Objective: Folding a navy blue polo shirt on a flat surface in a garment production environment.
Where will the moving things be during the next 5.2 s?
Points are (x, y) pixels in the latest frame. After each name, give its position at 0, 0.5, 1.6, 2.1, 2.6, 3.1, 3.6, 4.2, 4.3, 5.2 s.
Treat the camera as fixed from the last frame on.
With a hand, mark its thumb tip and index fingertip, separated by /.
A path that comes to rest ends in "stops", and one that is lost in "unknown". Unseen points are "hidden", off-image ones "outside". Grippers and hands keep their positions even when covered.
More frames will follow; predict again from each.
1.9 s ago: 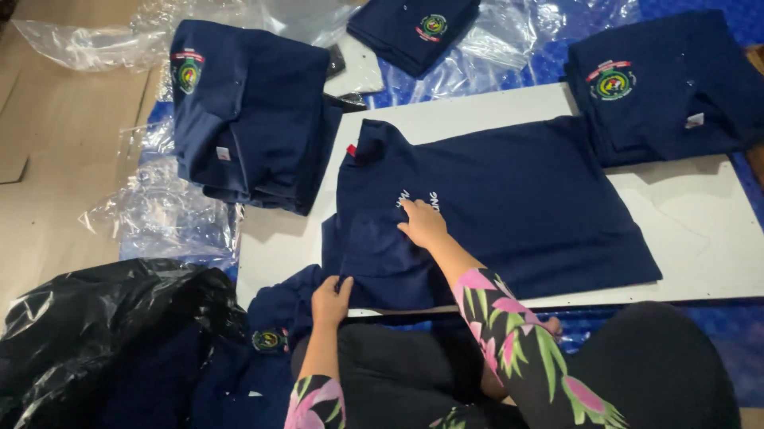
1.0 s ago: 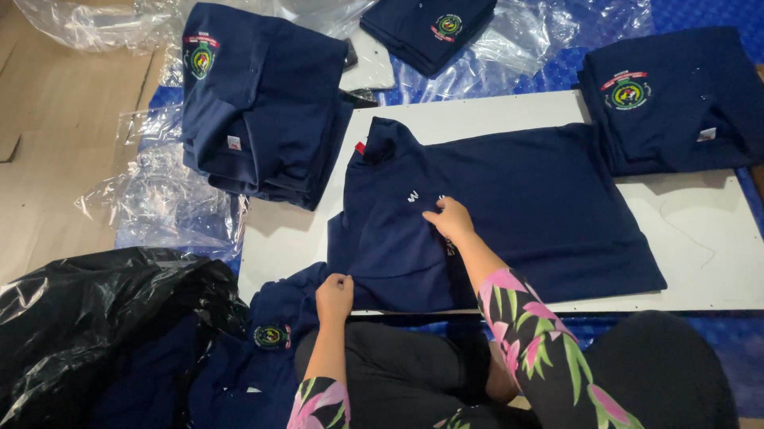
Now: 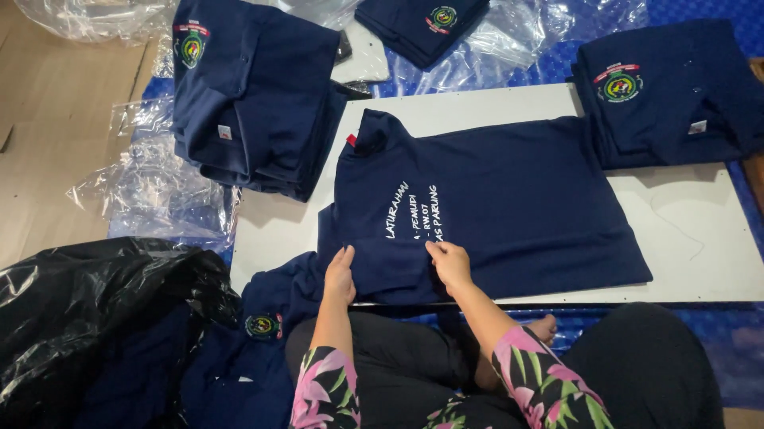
navy blue polo shirt: (483, 209) (481, 209) (473, 216) (458, 206) (458, 213) (461, 222) (461, 215) (463, 232) (466, 232) (508, 241)
left hand: (350, 246)/(350, 246) (328, 262)/(322, 266) (356, 229)/(343, 218) (350, 213)/(325, 196) (333, 195)/(325, 194) (348, 171)/(331, 165) (337, 162)/(332, 154) (323, 218)/(329, 215) (317, 229)/(330, 217) (350, 189)/(352, 189)
right hand: (428, 243)/(428, 249) (548, 238)/(554, 225) (607, 197)/(608, 190) (603, 165)/(604, 149) (570, 135)/(560, 119) (561, 131)/(554, 131) (574, 130)/(571, 125) (606, 187)/(597, 187) (610, 207)/(593, 193) (614, 178)/(627, 169)

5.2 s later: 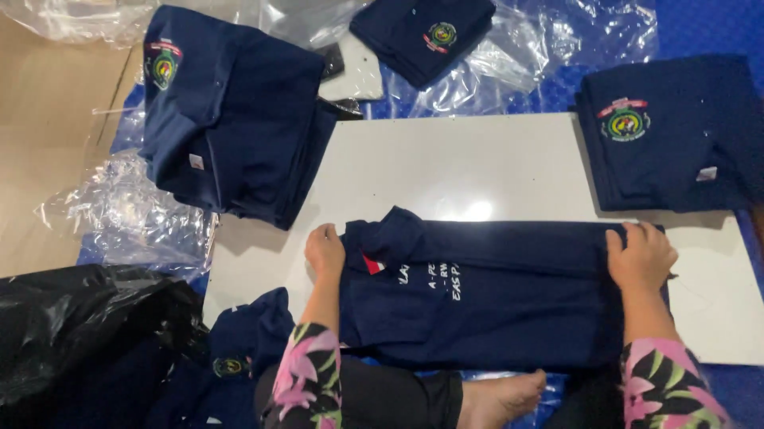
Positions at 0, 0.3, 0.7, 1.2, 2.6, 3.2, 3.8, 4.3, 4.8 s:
left hand: (329, 228)/(332, 227) (356, 217)/(347, 233) (339, 215)/(336, 225) (367, 221)/(362, 213) (358, 269)/(363, 269) (365, 273)/(347, 262) (360, 277)/(338, 253) (366, 281)/(350, 259) (391, 306)/(376, 273)
right hand: (611, 231)/(625, 223) (583, 241)/(612, 226) (583, 238)/(614, 224) (578, 238)/(609, 221) (397, 304)/(392, 306) (365, 318)/(374, 316) (429, 322)/(422, 319) (421, 339)/(422, 327) (404, 329)/(414, 284)

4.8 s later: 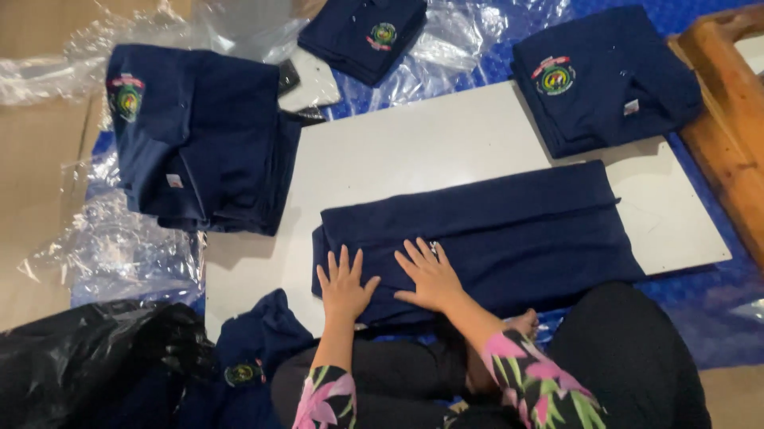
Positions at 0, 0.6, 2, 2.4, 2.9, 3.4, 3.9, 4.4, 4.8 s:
navy blue polo shirt: (477, 244) (471, 252) (456, 249) (457, 251) (454, 248) stops
left hand: (379, 279)/(360, 252) (367, 230)/(349, 216) (315, 296)/(307, 291) (321, 305)/(312, 304) (309, 313)/(306, 312) (318, 262)/(333, 262) (325, 257)/(325, 261) (299, 282)/(296, 281) (291, 308)/(295, 303)
right hand: (395, 296)/(396, 254) (529, 196)/(548, 174) (380, 293)/(378, 290) (387, 275)/(382, 271) (385, 290)/(382, 281) (376, 295)/(372, 293) (372, 251)/(371, 243) (440, 247)/(439, 236) (559, 265)/(559, 250)

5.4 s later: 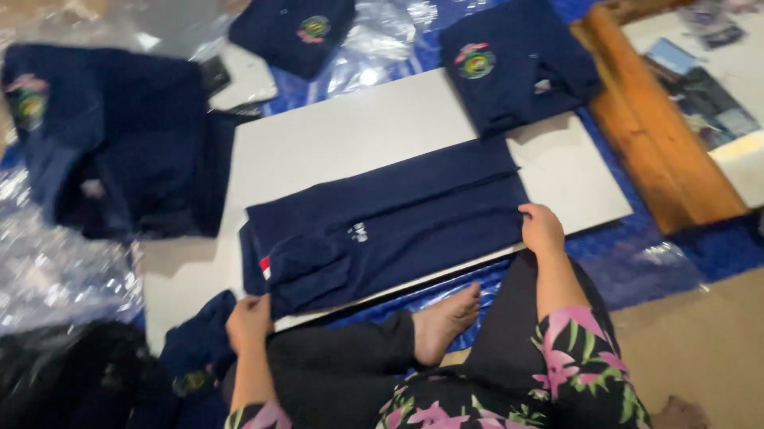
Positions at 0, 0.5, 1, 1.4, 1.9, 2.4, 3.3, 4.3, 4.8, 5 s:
navy blue polo shirt: (388, 229) (392, 228) (402, 214) (400, 216) (388, 219) (385, 221) (376, 228) (380, 228) (382, 227) (387, 220)
left hand: (267, 296)/(263, 302) (367, 230)/(358, 217) (485, 237)/(490, 222) (504, 245)/(498, 220) (510, 176)/(490, 173) (456, 187)/(431, 185) (473, 226)/(457, 197) (478, 238)/(458, 189) (479, 234)/(459, 186) (478, 232)/(458, 186)
right hand: (529, 214)/(520, 208) (519, 201)/(527, 202) (520, 192)/(529, 195) (528, 196)/(532, 187) (510, 201)/(512, 185) (467, 224)/(463, 203) (486, 263)/(493, 254) (488, 253)/(479, 240) (471, 155)/(467, 152) (499, 146)/(495, 144)

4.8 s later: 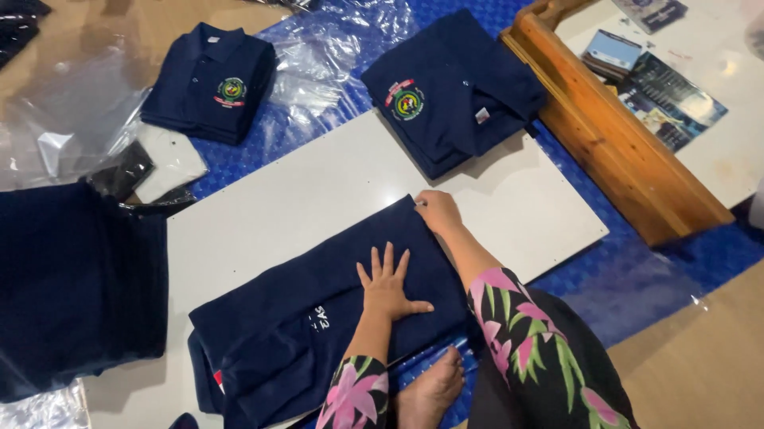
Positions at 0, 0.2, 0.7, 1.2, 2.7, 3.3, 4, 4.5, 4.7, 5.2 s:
navy blue polo shirt: (332, 313) (331, 314) (333, 312) (333, 316) (321, 324) (377, 295) (324, 305) (323, 303) (319, 309) (291, 300)
left hand: (435, 311)/(406, 252) (433, 309)/(405, 252) (435, 307)/(406, 249) (437, 309)/(408, 251) (419, 328)/(414, 300) (400, 356)/(405, 355) (285, 373)/(278, 362) (268, 340)/(256, 348) (261, 339)/(255, 343) (221, 379)/(205, 382)
right hand: (419, 203)/(415, 199) (448, 185)/(444, 183) (412, 205)/(415, 204) (481, 200)/(506, 181) (419, 226)/(410, 227) (444, 205)/(442, 197) (321, 228)/(317, 227) (310, 240)/(324, 225) (308, 250)/(322, 232) (366, 266)/(369, 249)

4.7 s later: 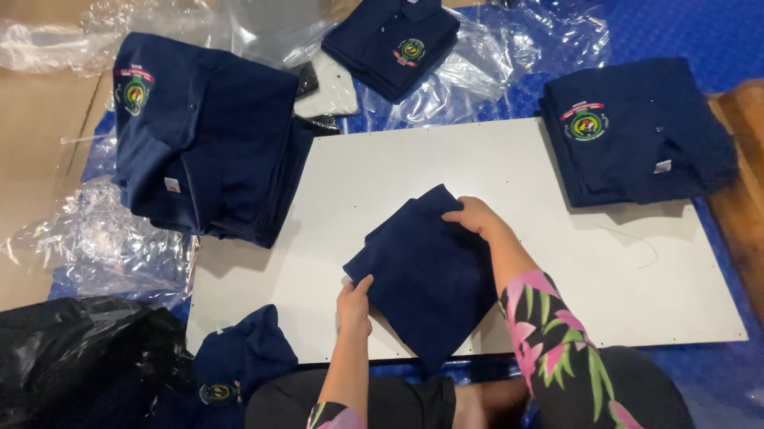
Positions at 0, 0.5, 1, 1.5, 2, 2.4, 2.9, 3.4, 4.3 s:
navy blue polo shirt: (426, 274) (450, 252) (421, 272) (421, 269) (421, 272) (417, 270) (421, 271) (420, 259) (419, 244)
left hand: (373, 274)/(357, 276) (359, 289)/(354, 284) (361, 314)/(355, 314) (365, 317)/(355, 311) (354, 241)/(353, 258) (349, 231)/(344, 243) (352, 202)/(351, 211) (345, 201)/(340, 203) (416, 216)/(399, 194)
right hand: (440, 218)/(452, 209) (528, 253)/(534, 240) (487, 298)/(493, 301) (496, 304)/(500, 296) (474, 230)/(477, 243) (466, 221)/(476, 228) (468, 199)/(472, 204) (474, 189)/(478, 204) (457, 197)/(469, 179)

